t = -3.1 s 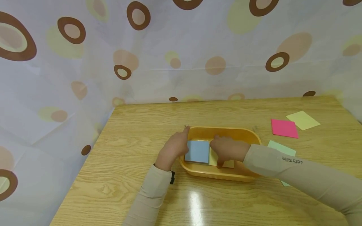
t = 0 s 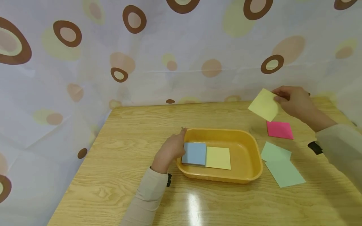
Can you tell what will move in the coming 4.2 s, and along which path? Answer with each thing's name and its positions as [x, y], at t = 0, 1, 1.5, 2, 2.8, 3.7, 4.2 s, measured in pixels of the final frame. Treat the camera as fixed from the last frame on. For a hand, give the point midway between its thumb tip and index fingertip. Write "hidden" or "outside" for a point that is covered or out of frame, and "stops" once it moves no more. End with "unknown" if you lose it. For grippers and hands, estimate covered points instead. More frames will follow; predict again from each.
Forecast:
yellow sticky note: [265, 105] [217, 154] [217, 157] [215, 158] [211, 160] [215, 160] [215, 160]
right hand: [272, 98] [224, 143] [220, 145] unknown

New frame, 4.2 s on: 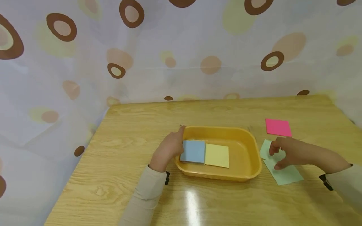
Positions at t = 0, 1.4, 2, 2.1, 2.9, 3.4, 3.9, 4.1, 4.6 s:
light green sticky note: [284, 172] [267, 140] [220, 149] [218, 150] [214, 156] [211, 158] [210, 159] [211, 159] [214, 157]
right hand: [272, 158] [269, 127] [227, 140] [227, 141] [224, 145] [220, 156] [216, 155] [214, 153] [244, 110]

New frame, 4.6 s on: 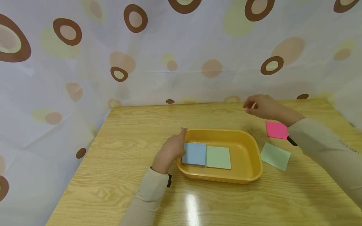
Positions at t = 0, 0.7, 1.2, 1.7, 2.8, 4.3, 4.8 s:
pink sticky note pad: [277, 130] [279, 131] [280, 133] [279, 130] [221, 154] [219, 157] [216, 158]
right hand: [245, 113] [276, 129] [279, 130] [286, 122] [232, 142] [224, 144] unknown

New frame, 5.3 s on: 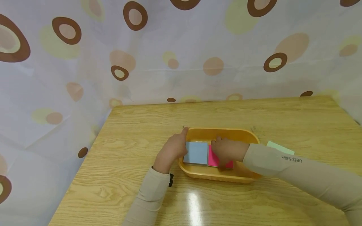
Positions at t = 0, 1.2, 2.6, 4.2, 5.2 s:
light green sticky note: [280, 148] [280, 148] [273, 126] hidden [217, 157]
right hand: [221, 157] [277, 138] [269, 114] unknown

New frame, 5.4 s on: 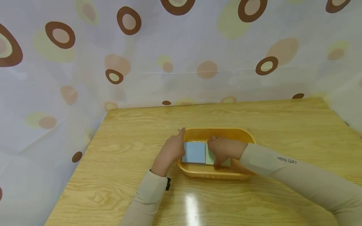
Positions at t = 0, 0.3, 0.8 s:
light green sticky note: [212, 158] [213, 156] [220, 154]
right hand: [215, 156] [216, 155] [213, 141]

